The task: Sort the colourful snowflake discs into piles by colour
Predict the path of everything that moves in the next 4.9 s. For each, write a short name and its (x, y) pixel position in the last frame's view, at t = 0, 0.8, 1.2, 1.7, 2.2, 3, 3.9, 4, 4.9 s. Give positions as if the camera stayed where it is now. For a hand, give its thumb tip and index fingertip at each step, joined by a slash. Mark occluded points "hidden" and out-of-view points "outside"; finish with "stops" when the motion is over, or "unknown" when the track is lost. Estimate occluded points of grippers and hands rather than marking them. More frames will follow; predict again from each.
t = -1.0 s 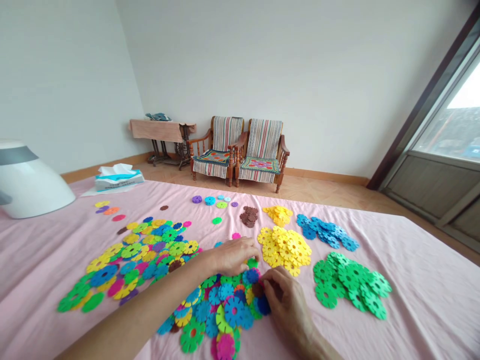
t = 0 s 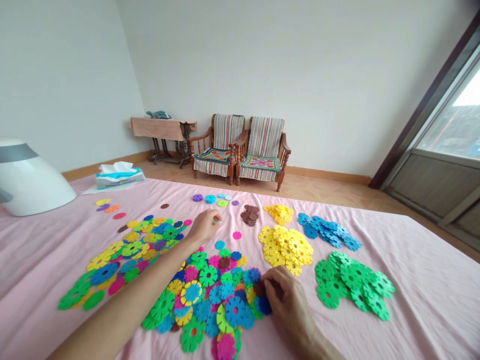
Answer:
large green snowflake disc: (224, 264) (234, 269) (264, 276) (368, 277) hidden hidden hidden hidden hidden
small brown disc: (259, 288) (259, 288) (259, 288) (259, 288) (262, 293) (265, 279) (244, 212) (244, 212) hidden
small green disc: hidden hidden hidden hidden hidden (259, 290) hidden hidden (249, 278)
left hand: (219, 226)/(223, 224) (234, 268)/(236, 265) (246, 278)/(245, 280) (221, 254)/(220, 259) (213, 252)/(215, 256) stops
right hand: (267, 282)/(263, 292) (268, 281)/(261, 285) (275, 278)/(271, 282) (370, 272)/(366, 270) (267, 318)/(255, 302) (266, 285)/(262, 291) (233, 223)/(229, 223) (239, 234)/(234, 237) (258, 278)/(254, 286)

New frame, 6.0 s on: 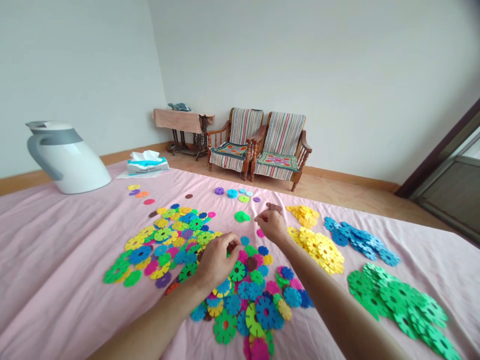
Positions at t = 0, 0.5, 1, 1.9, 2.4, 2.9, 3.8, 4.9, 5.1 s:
small green disc: (251, 264) (253, 265) (250, 226) (244, 218) hidden hidden hidden hidden hidden
small brown disc: (250, 263) (250, 263) (250, 263) (250, 263) (250, 263) (250, 263) (252, 263) (265, 218) (273, 214)
left hand: (241, 246)/(242, 251) (240, 246)/(242, 251) (240, 246)/(242, 250) (239, 246)/(242, 250) (214, 219)/(218, 220) (215, 208)/(217, 212) (257, 254)/(262, 256) (266, 228)/(266, 229) (263, 226)/(264, 226)
right hand: (258, 219)/(256, 224) (269, 286)/(251, 276) (255, 225)/(253, 225) (271, 235)/(266, 232) (299, 281)/(291, 280) (299, 280)/(291, 282) (298, 280)/(292, 285) (298, 280)/(289, 281) (298, 280)/(289, 281)

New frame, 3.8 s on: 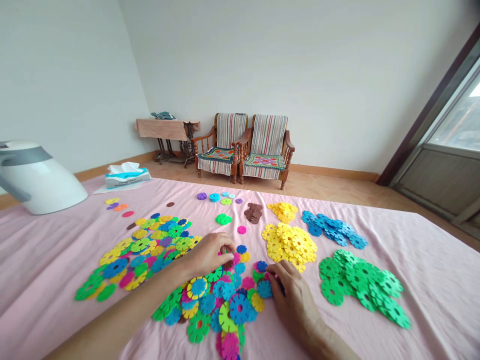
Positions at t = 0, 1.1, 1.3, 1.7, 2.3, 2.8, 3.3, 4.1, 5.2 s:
small brown disc: (228, 263) (243, 218) (251, 214) hidden hidden hidden hidden hidden hidden
small magenta disc: (223, 260) (223, 260) (223, 260) (225, 262) (230, 248) (242, 229) stops
small dark blue disc: (262, 266) (262, 266) (262, 266) (262, 266) (262, 266) (262, 266) (255, 282) (245, 277) (203, 211)
left hand: (232, 254)/(237, 256) (244, 228)/(244, 229) (242, 226)/(243, 226) (226, 266)/(227, 259) (232, 249)/(232, 247) (237, 227)/(240, 225) (215, 238)/(216, 241) (244, 277)/(248, 280) (200, 211)/(203, 209)
right hand: (271, 274)/(266, 280) (271, 274)/(264, 276) (271, 274)/(264, 276) (271, 275)/(265, 276) (272, 275)/(264, 276) (272, 274)/(264, 275) (262, 291)/(253, 281) (261, 285)/(250, 284) (268, 276)/(262, 274)

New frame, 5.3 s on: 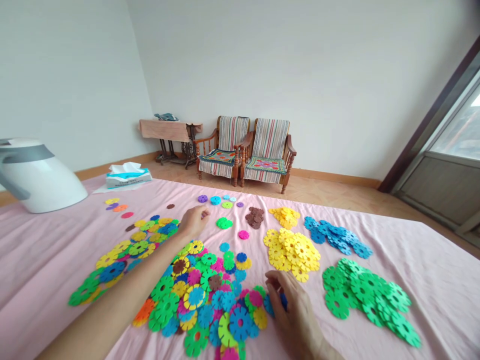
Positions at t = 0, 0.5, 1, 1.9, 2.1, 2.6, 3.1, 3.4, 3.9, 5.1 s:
small dark blue disc: (241, 257) (241, 256) (205, 209) (197, 216) (197, 216) (197, 216) (197, 216) hidden hidden hidden
small dark blue disc: hidden (183, 238) hidden hidden (182, 230) (185, 218) (197, 216) (197, 216) (197, 216) hidden
large yellow snowflake disc: hidden hidden hidden hidden hidden (185, 233) (185, 232) (204, 233) (274, 274) (295, 263)
left hand: (208, 219)/(211, 218) (245, 261)/(247, 261) (203, 209)/(205, 213) unknown
right hand: (270, 285)/(265, 282) (271, 284)/(266, 282) (270, 284)/(265, 283) (269, 286)/(263, 286) (268, 285)/(262, 287) (268, 286)/(262, 288) (268, 286)/(262, 287) (269, 285)/(262, 286) (280, 278)/(276, 274) (295, 270)/(290, 260)

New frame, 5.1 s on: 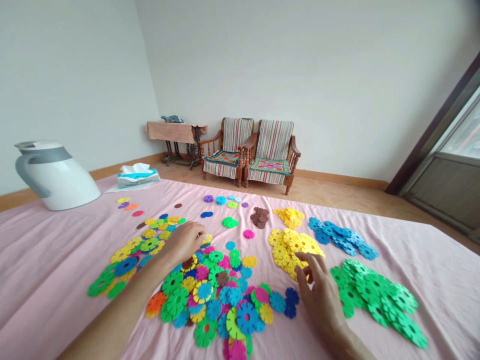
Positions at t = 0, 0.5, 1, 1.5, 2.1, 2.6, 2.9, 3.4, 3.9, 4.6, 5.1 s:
large yellow snowflake disc: (205, 239) (263, 281) (305, 258) (294, 252) hidden hidden hidden hidden hidden hidden hidden
dark blue snowflake discs: (291, 297) (291, 297) (291, 297) (291, 297) (293, 300) (277, 287) (265, 289) (208, 212) stops
small dark blue disc: hidden hidden hidden hidden hidden (206, 246) (206, 246) hidden hidden (202, 240) (203, 216)
left hand: (207, 236)/(205, 245) (259, 273)/(258, 282) (227, 238)/(228, 242) (226, 259)/(229, 264) (228, 264)/(231, 270) (253, 281)/(257, 278) (262, 290)/(263, 292) (208, 214)/(206, 216) (207, 229)/(208, 230) (209, 242)/(208, 248) (202, 215)/(203, 219)
right hand: (300, 268)/(296, 258) (272, 289)/(269, 289) (304, 259)/(304, 259) (290, 275)/(287, 278) (299, 310)/(293, 302) (280, 289)/(281, 291) (269, 293)/(271, 290) (280, 276)/(279, 272) (280, 276)/(278, 274) stops

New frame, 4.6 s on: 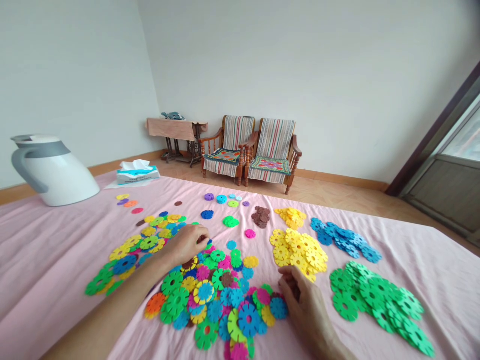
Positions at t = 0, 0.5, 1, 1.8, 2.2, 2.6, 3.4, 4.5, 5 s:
small dark blue disc: (203, 239) (204, 214) (205, 219) stops
small green disc: hidden (206, 245) (206, 245) (208, 243) (227, 220) (230, 221) (230, 221) (230, 221) hidden
small green disc: hidden (235, 254) (235, 254) (235, 254) (235, 254) (235, 254) (235, 259) (234, 252) (235, 233)
left hand: (209, 241)/(208, 247) (202, 214)/(203, 217) (207, 244)/(209, 243) (209, 245)/(210, 241) (223, 220)/(224, 217) (231, 244)/(234, 244) (234, 268)/(237, 260) (231, 259)/(238, 254) (233, 234)/(235, 232)

